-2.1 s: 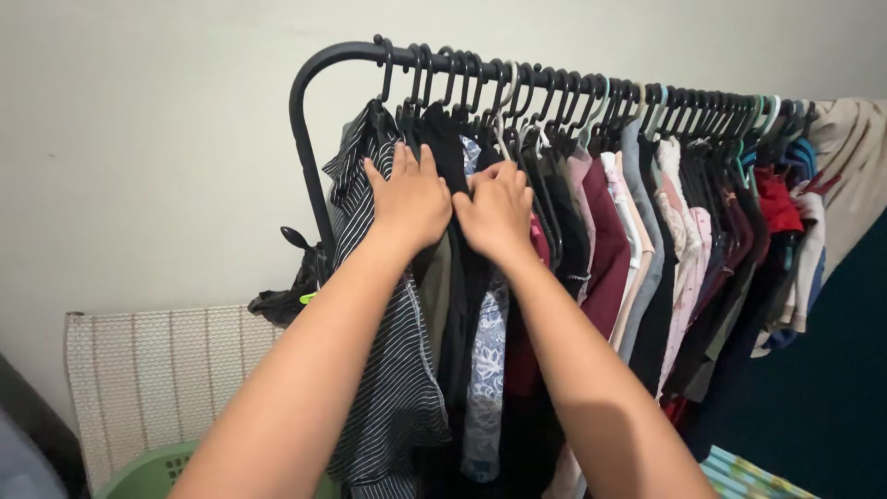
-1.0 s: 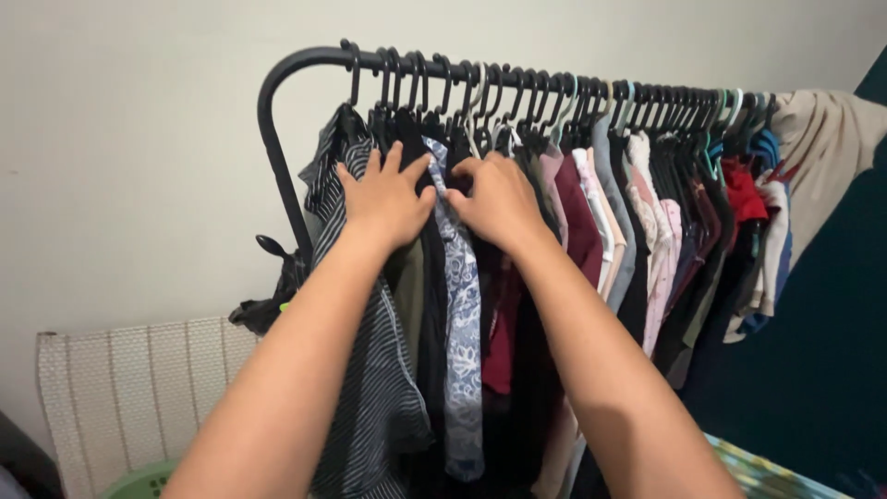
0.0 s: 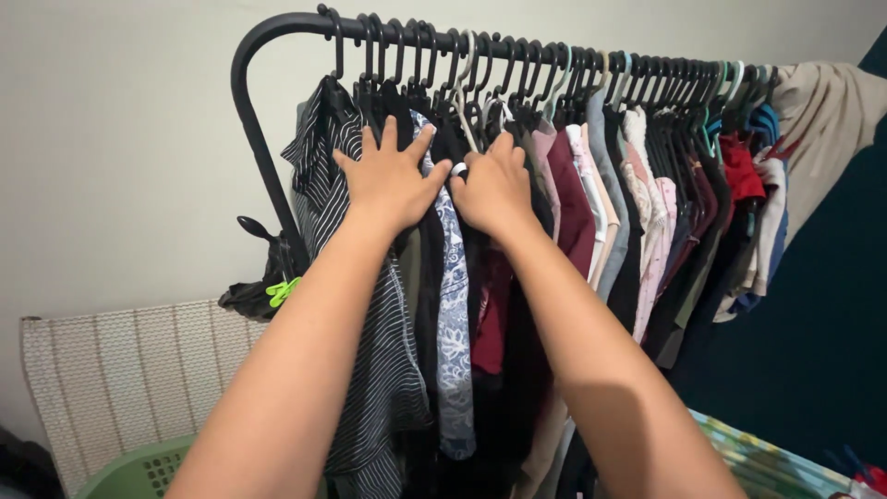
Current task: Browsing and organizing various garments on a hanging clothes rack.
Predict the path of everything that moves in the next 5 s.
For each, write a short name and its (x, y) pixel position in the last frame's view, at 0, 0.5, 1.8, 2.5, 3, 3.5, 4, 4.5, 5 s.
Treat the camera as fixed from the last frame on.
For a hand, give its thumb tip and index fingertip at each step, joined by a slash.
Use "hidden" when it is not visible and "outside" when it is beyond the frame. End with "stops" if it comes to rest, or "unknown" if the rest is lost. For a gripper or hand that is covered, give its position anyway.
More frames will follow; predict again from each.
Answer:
left hand: (445, 168)/(427, 126) (441, 179)/(428, 132) (442, 179)/(430, 132) (441, 179)/(430, 131) (477, 173)/(465, 141) (484, 189)/(465, 141) (484, 188)/(460, 141) (482, 187)/(459, 139) (477, 187)/(454, 140)
right hand: (455, 182)/(468, 167) (458, 167)/(476, 169) (479, 156)/(473, 141) (481, 157)/(478, 141) (484, 184)/(502, 152) (492, 171)/(502, 170) (495, 163)/(507, 171) (504, 175)/(506, 149) (512, 166)/(522, 146)

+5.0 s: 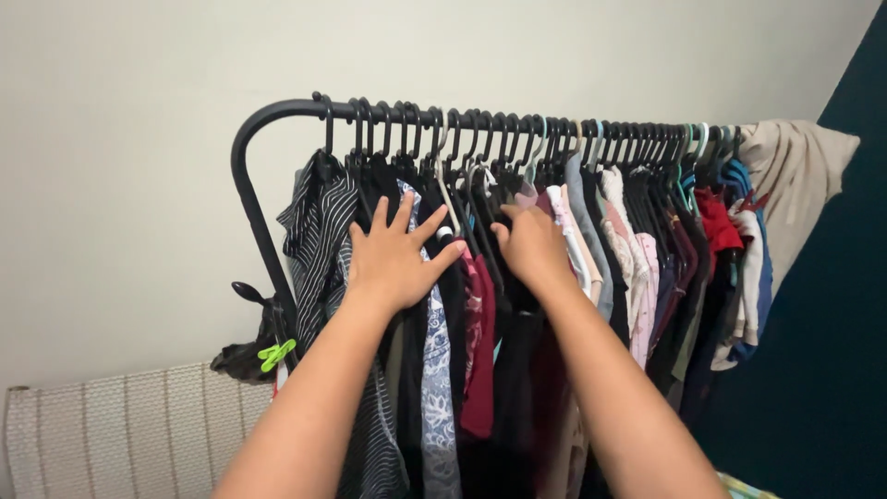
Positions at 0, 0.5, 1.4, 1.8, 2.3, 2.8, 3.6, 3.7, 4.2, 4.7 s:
right hand: (497, 227)/(505, 208) (506, 236)/(508, 220) (521, 251)/(524, 235) (517, 248)/(520, 215) (534, 227)/(527, 214) (529, 215)/(533, 196) (544, 219)/(547, 208) (544, 217)/(545, 202) (552, 230)/(550, 218) (565, 226)/(563, 219)

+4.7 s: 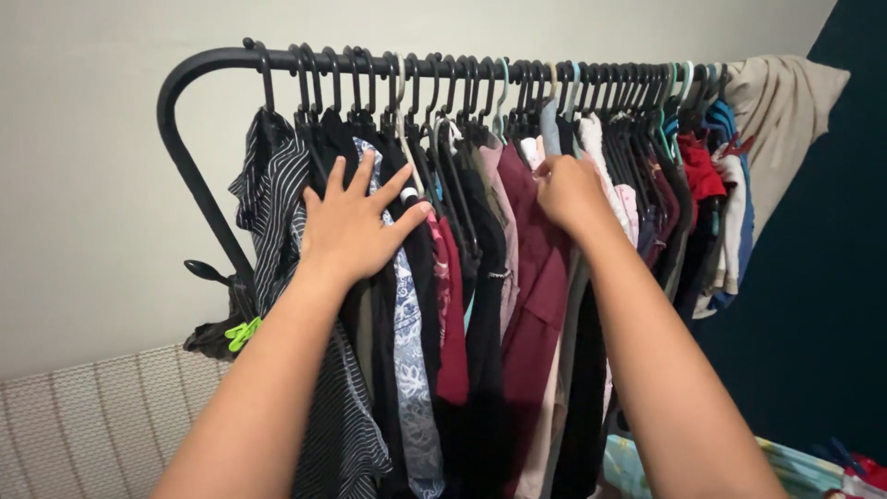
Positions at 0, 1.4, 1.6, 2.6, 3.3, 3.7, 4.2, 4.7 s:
empty black plastic hanger: hidden hidden hidden hidden hidden (667, 173) (664, 159) (790, 167)
left hand: (428, 213)/(408, 164) (431, 216)/(411, 170) (433, 212)/(414, 167) (475, 218)/(464, 180) (472, 217)/(462, 181) (476, 217)/(466, 180) stops
right hand: (542, 179)/(540, 172) (548, 190)/(565, 168) (551, 189)/(567, 166) (551, 188)/(567, 165) (667, 211)/(654, 212) (644, 207)/(641, 209) (657, 180)/(665, 193) outside

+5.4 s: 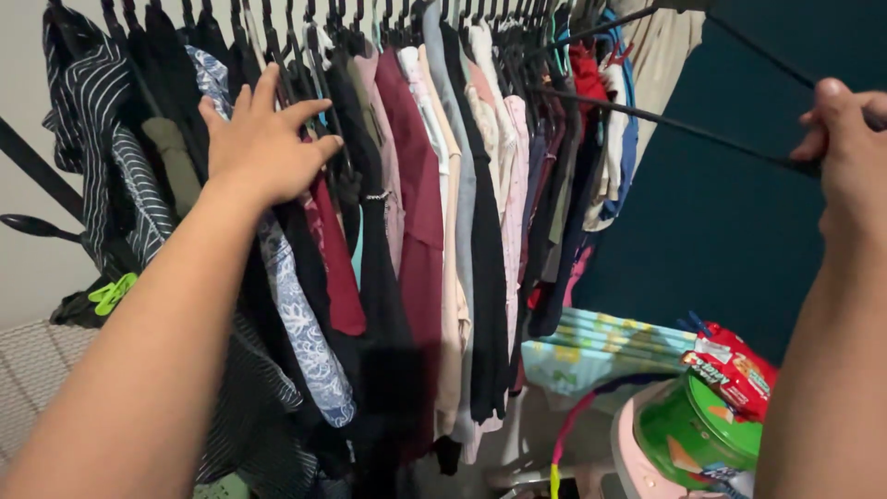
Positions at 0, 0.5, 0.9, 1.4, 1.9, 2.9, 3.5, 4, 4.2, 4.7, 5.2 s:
empty black plastic hanger: (682, 72) (587, 64) (471, 99) (651, 52) (562, 53) (520, 58) (508, 39) (508, 61) (511, 53) (528, 62) (577, 20)
left hand: (336, 144)/(323, 102) (335, 144)/(319, 104) (328, 134)/(293, 84) (333, 143)/(310, 107) (331, 151)/(311, 116) (321, 152)/(302, 116) (323, 154)/(304, 118) (317, 149)/(298, 112) stops
right hand: (824, 105)/(815, 131) (776, 87)/(750, 115) (618, 126)/(605, 146) (754, 70)/(741, 94) (581, 70)/(587, 67) (522, 110)/(526, 103) (523, 67)/(539, 70) (514, 99)/(529, 102) (519, 92)/(530, 77) (563, 76)/(546, 96) (667, 3)/(651, 33)

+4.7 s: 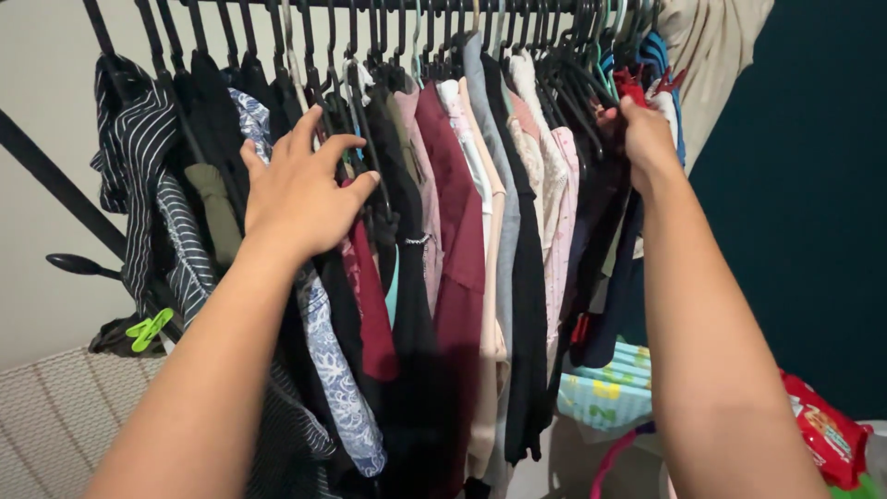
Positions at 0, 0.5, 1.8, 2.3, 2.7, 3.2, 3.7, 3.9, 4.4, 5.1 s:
empty black plastic hanger: (588, 86) (653, 46) (699, 45) (754, 47) (634, 86) (562, 84) stops
right hand: (625, 100)/(605, 121) (758, 28)/(736, 59) (862, 37)/(812, 89) outside/(851, 92) (697, 93)/(674, 121) (575, 118)/(578, 103) (551, 184)/(574, 147) (549, 218)/(572, 147) (564, 202)/(563, 165) (551, 163)/(562, 119)

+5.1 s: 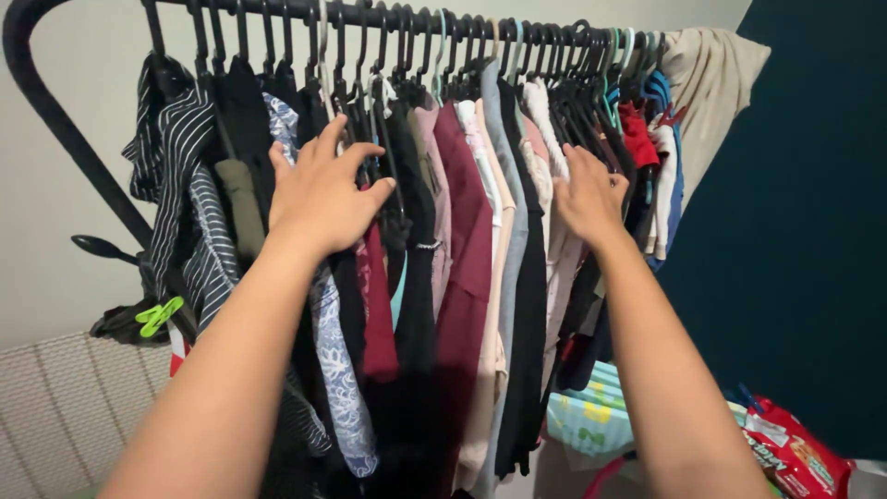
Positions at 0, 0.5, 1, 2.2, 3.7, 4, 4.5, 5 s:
pink floral garment on a black hanger: (563, 263) (555, 255) (578, 267) (683, 408) (395, 422) outside hidden outside
left hand: (387, 188)/(374, 151) (388, 187)/(374, 152) (389, 191)/(376, 157) (544, 207)/(517, 176) outside/(129, 477) (101, 303)/(112, 337) (65, 140)/(34, 104) unknown
right hand: (560, 185)/(573, 145) (554, 157)/(569, 151) (584, 113)/(606, 116) (722, 295)/(718, 304) (555, 144)/(564, 146) (523, 163)/(486, 128) (610, 149)/(615, 160) (590, 166)/(591, 173)

